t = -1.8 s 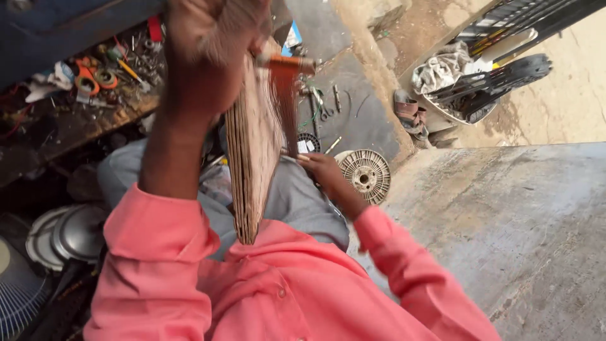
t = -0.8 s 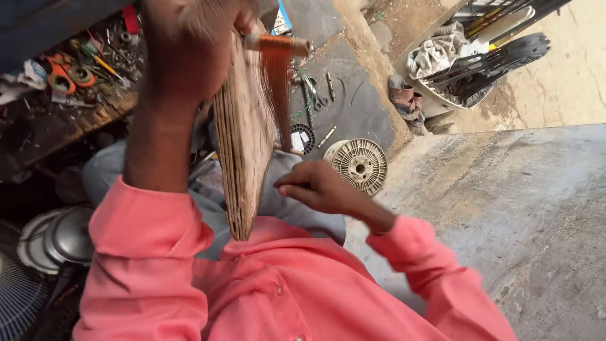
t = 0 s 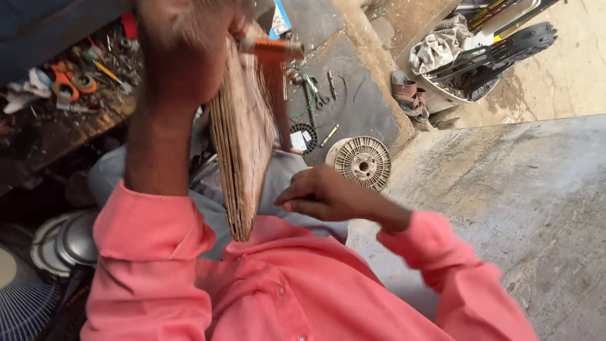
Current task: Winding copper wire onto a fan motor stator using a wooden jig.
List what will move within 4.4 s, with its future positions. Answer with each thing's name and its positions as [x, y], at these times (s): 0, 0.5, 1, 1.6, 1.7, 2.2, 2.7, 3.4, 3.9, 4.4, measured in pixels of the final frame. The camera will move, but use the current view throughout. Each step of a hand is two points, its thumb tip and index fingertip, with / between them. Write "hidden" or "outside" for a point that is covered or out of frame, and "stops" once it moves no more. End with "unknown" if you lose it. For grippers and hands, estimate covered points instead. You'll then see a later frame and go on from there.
wooden winding jig board: [244, 133] [233, 148] [252, 149] [237, 145] [248, 151] [229, 166] [252, 171] [270, 161] [252, 165] [266, 178]
copper wire coil: [275, 90] [271, 95] [282, 103] [267, 93] [272, 104] [274, 102] [282, 119] [289, 120] [267, 115] [296, 140]
left hand: outside/[234, 30] outside/[224, 38] outside/[258, 25] [225, 6]/[232, 36] outside/[241, 24] [222, 2]/[228, 48] [263, 20]/[257, 50] [261, 22]/[249, 49] [247, 31]/[233, 61] [288, 56]/[268, 75]
right hand: [289, 207]/[282, 201] [300, 145]/[291, 142] [295, 195]/[292, 190] [285, 198]/[279, 192] [283, 211]/[278, 205] [308, 146]/[295, 138] [305, 101]/[302, 98] [286, 211]/[280, 204] [291, 159]/[291, 154] [312, 96]/[306, 89]

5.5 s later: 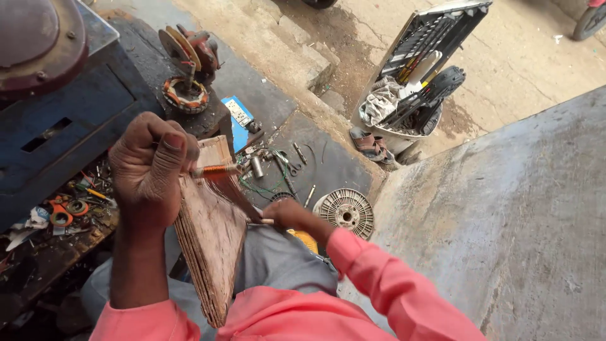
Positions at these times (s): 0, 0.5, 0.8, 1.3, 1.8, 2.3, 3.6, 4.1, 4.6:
wooden winding jig board: [212, 225] [222, 223] [217, 225] [219, 223] [209, 220] [230, 226] [210, 218] [222, 226] [214, 218]
copper wire coil: [232, 193] [232, 173] [231, 189] [234, 185] [232, 183] [244, 192] [231, 181] [241, 191] [229, 185]
left hand: [178, 137]/[177, 153] [200, 128]/[195, 147] [190, 137]/[188, 156] [191, 132]/[186, 150] [171, 132]/[172, 149] [214, 141]/[208, 154] [169, 119]/[169, 135] [201, 134]/[197, 148] [164, 117]/[162, 140]
right hand: [262, 215]/[263, 214] [244, 206]/[234, 205] [254, 195]/[259, 197] [250, 248]/[241, 246] [272, 223]/[268, 221] [241, 134]/[243, 134] [275, 226]/[271, 225] [231, 127]/[228, 125] [272, 254]/[267, 248]

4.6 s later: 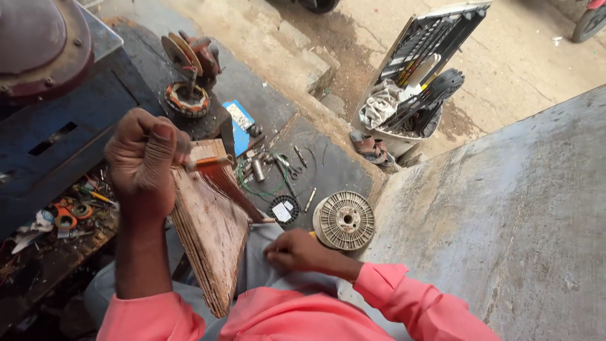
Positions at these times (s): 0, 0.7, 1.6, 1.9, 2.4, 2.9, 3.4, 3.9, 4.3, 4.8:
wooden winding jig board: [212, 222] [210, 227] [210, 218] [217, 219] [214, 224] [220, 223] [213, 231] [223, 224] [213, 226] [225, 223]
copper wire coil: [230, 189] [238, 194] [234, 188] [235, 186] [239, 196] [242, 192] [247, 198] [242, 182] [242, 192] [240, 175]
left hand: [164, 124]/[162, 145] [184, 147]/[183, 159] [170, 126]/[171, 145] [185, 123]/[182, 142] [183, 138]/[184, 157] [202, 133]/[199, 152] [202, 147]/[195, 161] [219, 134]/[212, 151] [193, 134]/[190, 150] [217, 136]/[210, 152]
right hand: [272, 258]/[267, 253] [270, 223]/[268, 223] [269, 226]/[267, 223] [262, 261]/[257, 259] [264, 214]/[265, 218] [255, 266]/[251, 264] [266, 224]/[266, 225] [251, 220]/[248, 221] [266, 216]/[264, 215] [251, 189]/[245, 189]

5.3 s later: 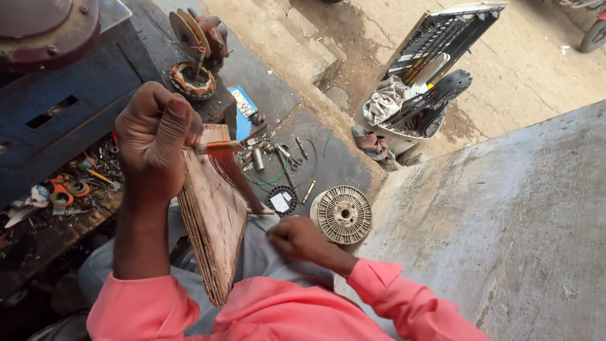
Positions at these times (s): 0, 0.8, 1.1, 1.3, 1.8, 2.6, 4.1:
wooden winding jig board: [214, 208] [208, 208] [219, 214] [222, 221] [214, 209] [215, 207] [217, 214]
copper wire coil: [233, 175] [236, 174] [242, 176] [250, 183] [236, 173] [243, 176] [251, 178]
left hand: [183, 106]/[183, 129] [171, 100]/[173, 122] [210, 113]/[206, 131] [219, 126]/[213, 143] [178, 107]/[179, 127] [192, 114]/[193, 139] [216, 119]/[213, 139]
right hand: [272, 240]/[270, 237] [268, 228]/[266, 222] [257, 222]/[254, 223] [249, 138]/[248, 139] [269, 238]/[262, 232] [273, 229]/[269, 224] [256, 109]/[256, 110]

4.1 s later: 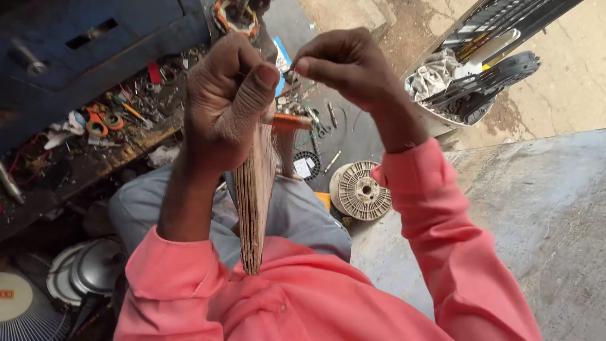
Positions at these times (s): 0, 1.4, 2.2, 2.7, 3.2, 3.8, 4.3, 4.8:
wooden winding jig board: [254, 180] [257, 188] [246, 170] [240, 172] [258, 181] [252, 180] [226, 173] [216, 212]
copper wire coil: [286, 144] [289, 148] [266, 137] [267, 140] [282, 147] [278, 145] [243, 148] [221, 201]
left hand: [267, 74]/[259, 96] [281, 87]/[267, 107] [214, 55]/[214, 74] [210, 58]/[210, 86] [262, 85]/[249, 106] [251, 71]/[243, 93] [124, 96]/[146, 117] [98, 261]/[118, 264]
right hand: [304, 68]/[302, 69] [305, 87]/[306, 95] [288, 211]/[280, 207] [295, 184]/[292, 176] [295, 90]/[294, 92] [291, 206]/[287, 203] [291, 161]/[290, 164] [288, 140]/[288, 144]

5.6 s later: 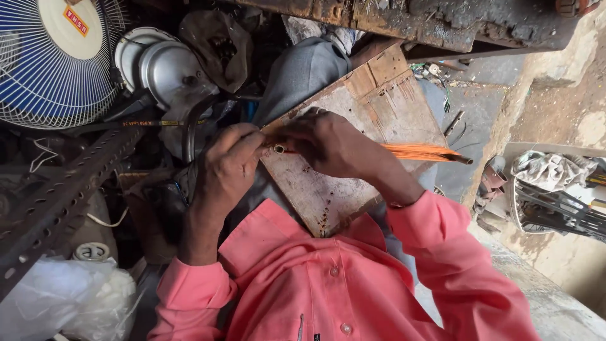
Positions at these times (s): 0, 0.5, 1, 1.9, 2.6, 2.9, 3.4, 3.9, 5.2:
copper wire coil: [390, 152] [394, 150] [408, 146] [393, 152] [407, 154] [383, 154] [388, 152] [397, 153] [384, 143]
left hand: [257, 146]/[261, 134] [288, 149]/[287, 134] [302, 140]/[302, 131] [259, 146]/[260, 139] [242, 114]/[237, 118] [247, 92]/[243, 94] [244, 172]/[239, 174] [286, 143]/[295, 124] [255, 60]/[250, 53]
right hand: [298, 147]/[277, 133] [311, 144]/[303, 123] [314, 143]/[306, 126] [310, 143]/[302, 127] [323, 136]/[317, 118] [293, 133]/[285, 113] [299, 144]/[289, 136] [304, 141]/[295, 129] [273, 130]/[272, 118]

